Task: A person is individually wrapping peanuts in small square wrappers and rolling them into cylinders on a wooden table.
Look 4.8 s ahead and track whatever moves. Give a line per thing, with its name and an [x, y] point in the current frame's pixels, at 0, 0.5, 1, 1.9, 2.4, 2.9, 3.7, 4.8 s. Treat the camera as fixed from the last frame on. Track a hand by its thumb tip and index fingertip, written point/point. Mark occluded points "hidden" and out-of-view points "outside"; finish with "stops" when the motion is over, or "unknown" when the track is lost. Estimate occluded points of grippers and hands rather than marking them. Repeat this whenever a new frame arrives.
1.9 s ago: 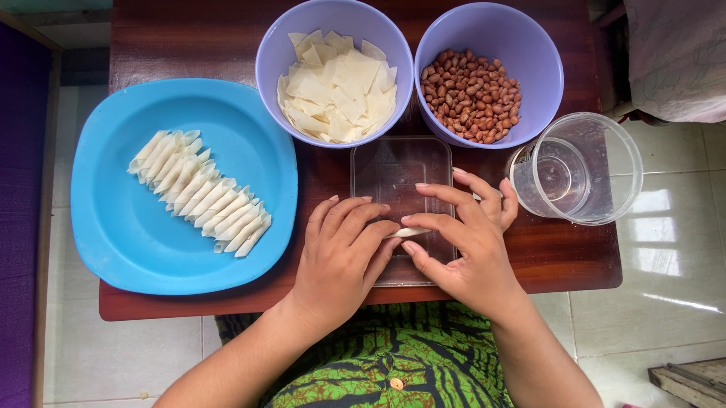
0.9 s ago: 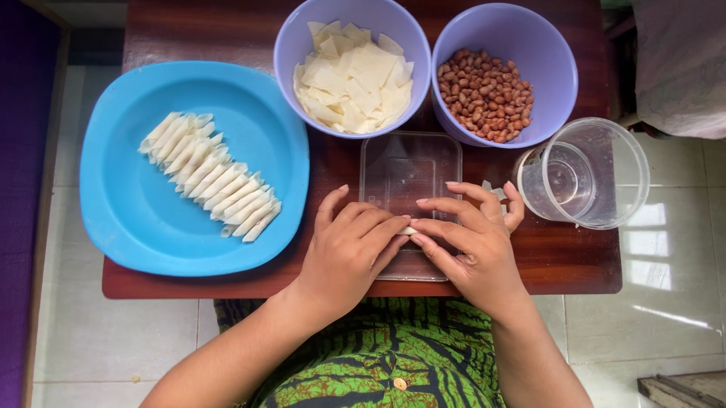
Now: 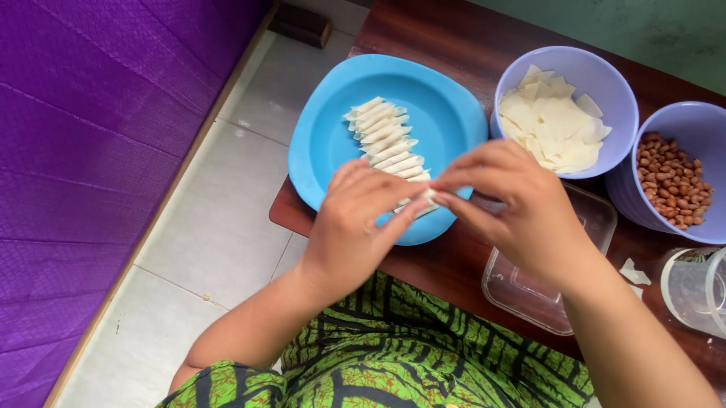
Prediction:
rolled white wrapper cylinder: [428, 196] [338, 115] [346, 128] [347, 124] hidden hidden hidden hidden
left hand: [426, 204]/[428, 189] [335, 121]/[337, 115] [339, 130]/[340, 128] [340, 132]/[340, 129] [438, 130]/[436, 116] [482, 120]/[487, 126] [527, 73]/[559, 61] [522, 72]/[544, 72]
right hand: [435, 204]/[432, 188] [339, 119]/[341, 117] [346, 131]/[348, 130] [349, 125]/[350, 126] [551, 118]/[544, 107] [545, 145]/[514, 149] [576, 101]/[568, 109] [613, 105]/[553, 86]

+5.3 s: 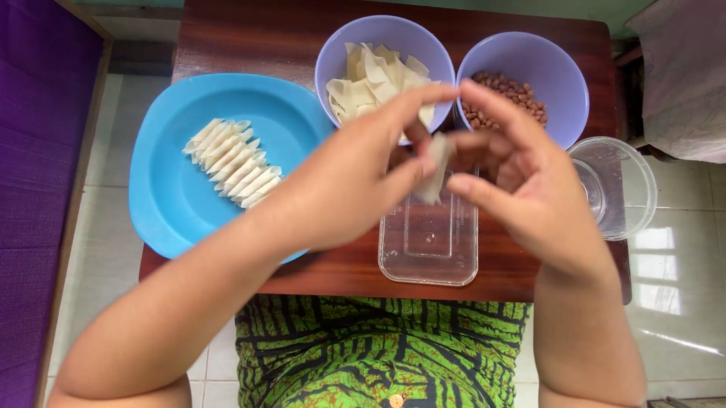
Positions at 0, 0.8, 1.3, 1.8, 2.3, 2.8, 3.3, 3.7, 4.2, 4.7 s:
small square white wrapper: [433, 168] [429, 219] [425, 213] [428, 214] [422, 220] [422, 220] [422, 220] [422, 220] [427, 218] [421, 222]
reddish-brown peanut: hidden hidden hidden hidden hidden hidden hidden hidden [478, 228] [434, 233]
left hand: [430, 162]/[463, 91] [422, 218]/[434, 197] [422, 232]/[425, 227] [435, 240]/[436, 235] [477, 117]/[502, 127] [506, 92]/[509, 105] [505, 97]/[505, 110] [500, 107]/[505, 118] [438, 241]/[438, 227] [418, 240]/[419, 234]
right hand: [449, 186]/[461, 89] [447, 213]/[447, 192] [434, 235]/[432, 231] [449, 238]/[447, 234] [580, 121]/[578, 115] [562, 107]/[556, 131] [558, 107]/[549, 113] [529, 112]/[545, 125] [473, 235]/[478, 227] [438, 235]/[437, 231]

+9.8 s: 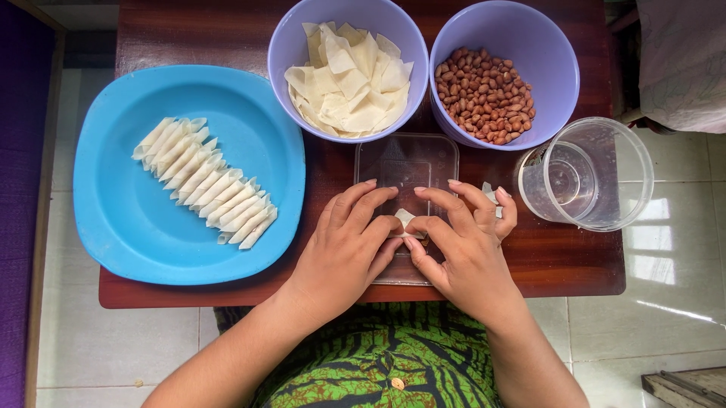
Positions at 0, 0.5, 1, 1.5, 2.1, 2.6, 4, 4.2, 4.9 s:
right hand: [409, 236]/[415, 232] [407, 237]/[412, 234] [409, 232]/[414, 227] [408, 235]/[413, 229] [409, 229]/[412, 224] [411, 229]/[414, 225] [553, 212]/[570, 213] [442, 241]/[433, 223] [417, 241]/[400, 219]

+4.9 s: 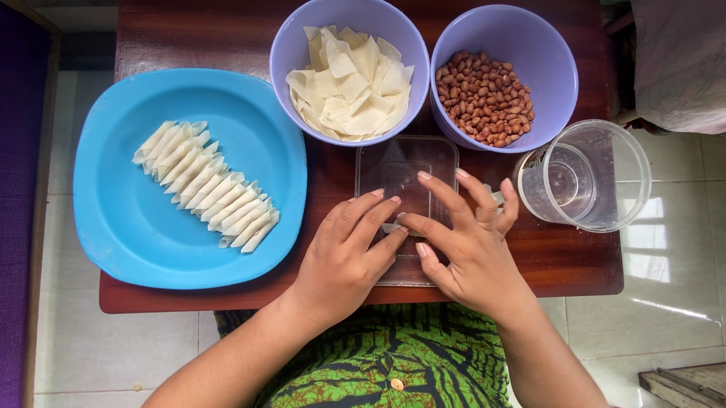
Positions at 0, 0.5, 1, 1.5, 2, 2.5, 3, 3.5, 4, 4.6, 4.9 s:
left hand: [397, 238]/[401, 229] [401, 239]/[403, 227] [401, 238]/[403, 226] [401, 237]/[402, 227] [398, 233]/[401, 224] [395, 234]/[400, 221] [396, 232]/[394, 214] [400, 237]/[404, 218] [396, 232]/[398, 216] [394, 230]/[398, 214] [394, 231]/[398, 209]
right hand: [418, 244]/[401, 221] [412, 246]/[407, 220] [407, 248]/[407, 218] [409, 247]/[411, 225] [412, 229]/[416, 230] [411, 221]/[417, 224] [409, 220]/[410, 219] [412, 221]/[409, 219] [411, 222]/[407, 217] [412, 220]/[409, 219] [411, 221]/[412, 210]

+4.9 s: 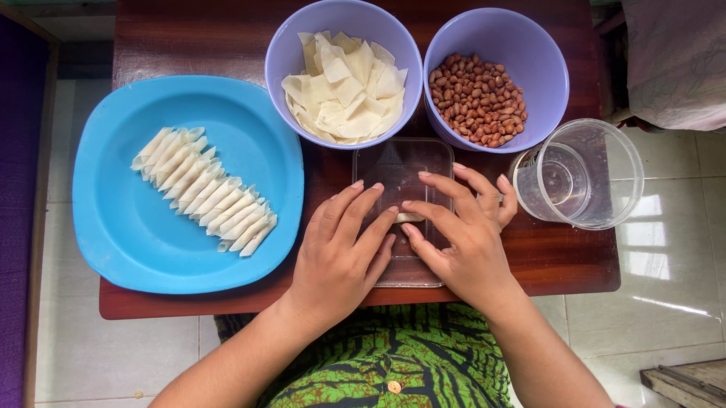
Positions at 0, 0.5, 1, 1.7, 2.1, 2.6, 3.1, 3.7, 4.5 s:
small square white wrapper: [406, 218] [402, 219] [408, 236] [404, 238] [395, 260] [349, 290] [223, 264] [124, 161] [151, 158]
left hand: [390, 231]/[393, 210] [388, 229]/[385, 216] [398, 237]/[402, 219] [398, 247]/[398, 232] [403, 266]/[398, 251] [346, 305]/[346, 282] [221, 280]/[217, 262] [118, 179]/[114, 160] [141, 174]/[146, 170]
right hand: [407, 221]/[408, 210] [407, 227]/[408, 214] [406, 239]/[407, 236] [408, 246]/[408, 223] [405, 269]/[403, 257] [362, 290]/[358, 280] [246, 264]/[239, 253] [136, 158]/[147, 159] [162, 150]/[168, 156]

